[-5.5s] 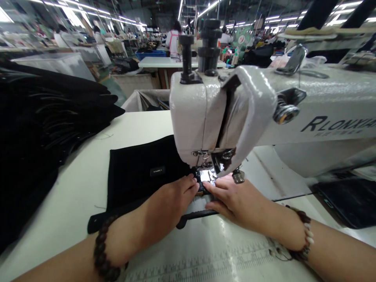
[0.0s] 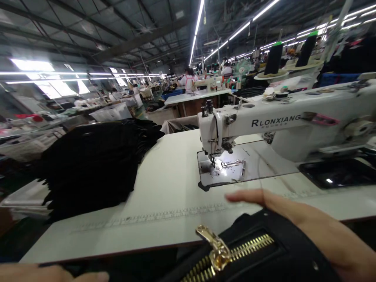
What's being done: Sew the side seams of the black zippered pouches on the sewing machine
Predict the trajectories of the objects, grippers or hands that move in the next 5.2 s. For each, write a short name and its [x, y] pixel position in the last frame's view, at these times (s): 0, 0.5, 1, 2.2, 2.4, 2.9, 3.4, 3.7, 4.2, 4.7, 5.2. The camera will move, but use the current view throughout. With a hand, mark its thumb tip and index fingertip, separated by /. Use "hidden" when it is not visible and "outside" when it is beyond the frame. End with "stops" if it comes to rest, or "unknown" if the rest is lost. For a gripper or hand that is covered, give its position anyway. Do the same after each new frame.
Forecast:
black zippered pouch: [253, 255] [195, 228] [202, 228] [192, 222] [193, 221] [185, 214] [188, 208] [188, 209] [191, 187] [196, 188] [195, 187]
right hand: [265, 278]/[241, 245] [213, 200]/[219, 209] [217, 200]/[235, 216] [217, 202]/[226, 198] [223, 205]/[222, 203] [228, 219]/[223, 226] [224, 208]/[224, 212] [223, 205]/[224, 209] [218, 176]/[218, 180] [222, 181]/[221, 183] [219, 183]/[218, 187]

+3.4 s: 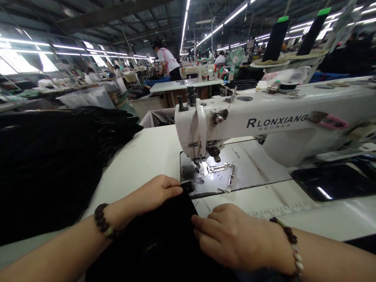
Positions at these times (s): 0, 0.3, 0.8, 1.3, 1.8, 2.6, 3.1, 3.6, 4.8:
black zippered pouch: [156, 244] [157, 241] [169, 199] [174, 202] [172, 201] [167, 203] [163, 198] [161, 187] [163, 180]
left hand: [186, 192]/[182, 203] [184, 186]/[184, 192] [189, 158]/[190, 157] [193, 157]/[198, 156] [192, 157]/[197, 157] [189, 169]/[195, 166] [190, 184]/[200, 183] [191, 176]/[198, 175] [192, 201]/[199, 189]
right hand: [206, 242]/[205, 245] [205, 234]/[205, 237] [202, 186]/[202, 191] [206, 192]/[205, 195] [202, 197]/[201, 200] [202, 195]/[200, 199] [203, 196]/[201, 199] [204, 188]/[201, 188] [210, 176]/[216, 171]

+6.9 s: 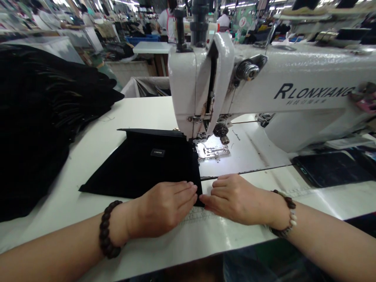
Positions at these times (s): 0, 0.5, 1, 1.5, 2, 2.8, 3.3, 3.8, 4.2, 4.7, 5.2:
black zippered pouch: [150, 166] [150, 167] [152, 152] [151, 133] [149, 131] [148, 219] [156, 225] [161, 232] [161, 240] stops
left hand: [190, 204]/[196, 201] [187, 206]/[197, 202] [186, 181]/[195, 179] [186, 154]/[191, 156] [185, 149]/[191, 151] [182, 176]/[190, 164] [190, 175]/[194, 162] outside outside outside outside
right hand: [207, 204]/[210, 207] [208, 209]/[207, 209] [207, 186]/[201, 183] [205, 172]/[199, 167] [205, 173]/[199, 168] [207, 174]/[201, 171] [209, 174]/[203, 171] outside outside outside outside

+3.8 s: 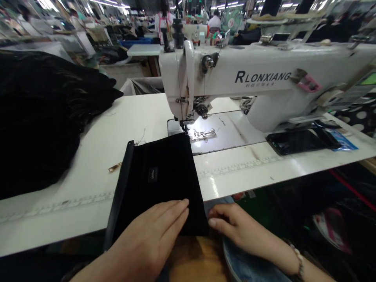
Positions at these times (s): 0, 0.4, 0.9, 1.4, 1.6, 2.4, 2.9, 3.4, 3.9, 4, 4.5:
black zippered pouch: [160, 186] [160, 188] [160, 190] [159, 189] [159, 190] [155, 191] [159, 170] [159, 146] [158, 130] [158, 127] [154, 118]
left hand: [172, 232]/[191, 216] [181, 231]/[197, 222] [189, 236]/[204, 233] [186, 236]/[201, 233] [188, 238]/[200, 233] [188, 246]/[198, 241] [190, 210]/[194, 211] [183, 171]/[189, 177] [181, 150]/[184, 152] [180, 145]/[184, 148] [178, 134]/[182, 138]
right hand: [210, 223]/[211, 231] [204, 229]/[207, 242] [203, 240]/[211, 247] [207, 226]/[215, 245] [203, 225]/[210, 240] [221, 239]/[211, 244] [209, 201]/[209, 214] [202, 176]/[199, 181] [196, 157]/[192, 155] [194, 152]/[191, 149] [188, 147]/[189, 146]

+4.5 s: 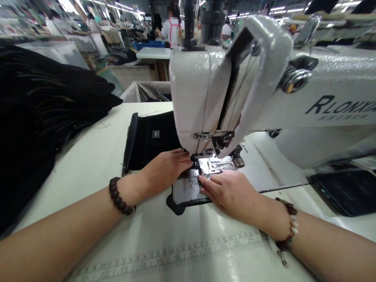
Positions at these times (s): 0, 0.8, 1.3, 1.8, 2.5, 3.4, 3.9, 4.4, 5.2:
black zippered pouch: [157, 141] [145, 192] [132, 249] [137, 249] [131, 281] [136, 246] [148, 233] [156, 231] [148, 232]
right hand: [201, 189]/[201, 181] [204, 189]/[203, 184] [212, 202]/[195, 190] [214, 205]/[197, 194] outside/[212, 278] [215, 226]/[203, 220] [219, 246]/[208, 234] [223, 252]/[198, 231] [228, 250]/[209, 238]

